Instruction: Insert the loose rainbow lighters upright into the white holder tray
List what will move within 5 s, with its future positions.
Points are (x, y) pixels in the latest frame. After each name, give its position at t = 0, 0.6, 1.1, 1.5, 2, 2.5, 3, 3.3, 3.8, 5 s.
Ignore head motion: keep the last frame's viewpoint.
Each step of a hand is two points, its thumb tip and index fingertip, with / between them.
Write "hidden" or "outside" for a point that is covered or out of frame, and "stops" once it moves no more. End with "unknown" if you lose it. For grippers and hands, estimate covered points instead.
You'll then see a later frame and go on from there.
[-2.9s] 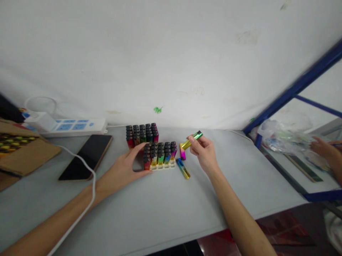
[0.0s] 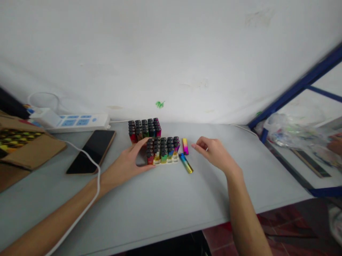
blue and yellow lighter: (186, 164) (187, 159) (193, 147) (188, 148) (186, 148) (176, 157) (172, 157) stops
pink and yellow lighter: (185, 146) (185, 146) (185, 146) (185, 146) (185, 146) (185, 146) (185, 146) (185, 146) (185, 146) (194, 140)
right hand: (191, 146)/(197, 152) (186, 162)/(192, 164) (187, 147)/(186, 148) (179, 143)/(186, 157) (177, 144)/(180, 150) (175, 153)/(178, 154) (169, 161)/(177, 165) (191, 140)/(193, 146) (191, 141)/(189, 136) (188, 141)/(187, 143)

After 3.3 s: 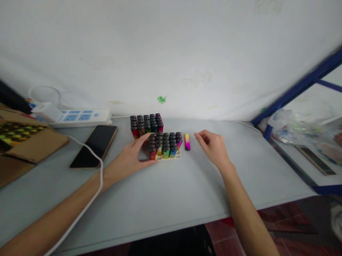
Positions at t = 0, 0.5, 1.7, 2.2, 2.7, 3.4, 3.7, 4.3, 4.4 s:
pink and yellow lighter: (188, 142) (188, 142) (197, 135) (197, 134) (198, 141) (194, 133) (192, 143) (179, 149) (179, 149)
right hand: (193, 136)/(195, 142) (193, 137)/(191, 132) (190, 136)/(189, 138) (193, 133)/(188, 133) (195, 130)/(195, 148) (193, 131)/(187, 137) (186, 139)/(186, 140) (177, 150)/(179, 152) (176, 152)/(181, 156)

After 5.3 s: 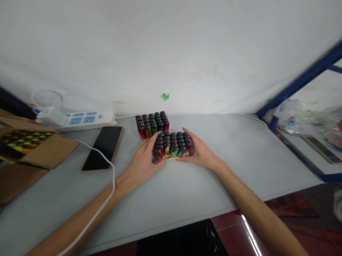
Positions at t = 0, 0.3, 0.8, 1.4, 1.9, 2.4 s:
white tray of rainbow lighters: (173, 145) (174, 147) (175, 147) (188, 139) (198, 130) (197, 132)
full tray of rainbow lighters: (152, 124) (152, 124) (152, 124) (152, 124) (153, 133) (156, 155)
left hand: (164, 154)/(161, 132) (166, 158)/(163, 134) (165, 160)/(162, 138) (154, 130)/(147, 107) (169, 139)/(162, 123) (170, 160)/(164, 141)
right hand: (177, 162)/(181, 128) (178, 164)/(181, 132) (179, 163)/(181, 133) (192, 152)/(194, 127) (197, 142)/(204, 123) (197, 142)/(203, 124)

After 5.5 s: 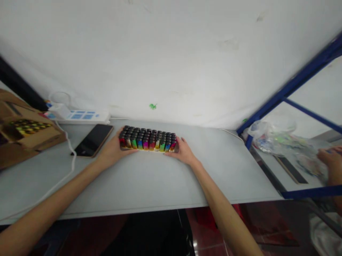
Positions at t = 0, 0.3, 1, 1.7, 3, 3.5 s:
left hand: (138, 149)/(126, 127) (137, 151)/(120, 125) (137, 150)/(125, 121) (140, 146)/(128, 118) (137, 147)/(133, 133) (123, 137)/(130, 125)
right hand: (164, 155)/(169, 135) (163, 155)/(172, 133) (164, 155)/(171, 134) (165, 150)/(174, 127) (162, 157)/(166, 135) (187, 125)/(186, 126)

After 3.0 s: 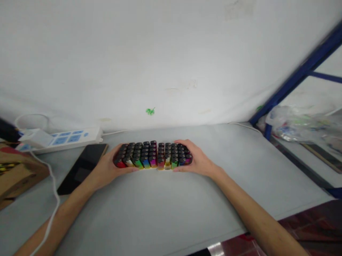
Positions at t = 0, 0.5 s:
left hand: (140, 166)/(132, 147) (119, 158)/(126, 138)
right hand: (173, 173)/(173, 143) (193, 125)/(192, 125)

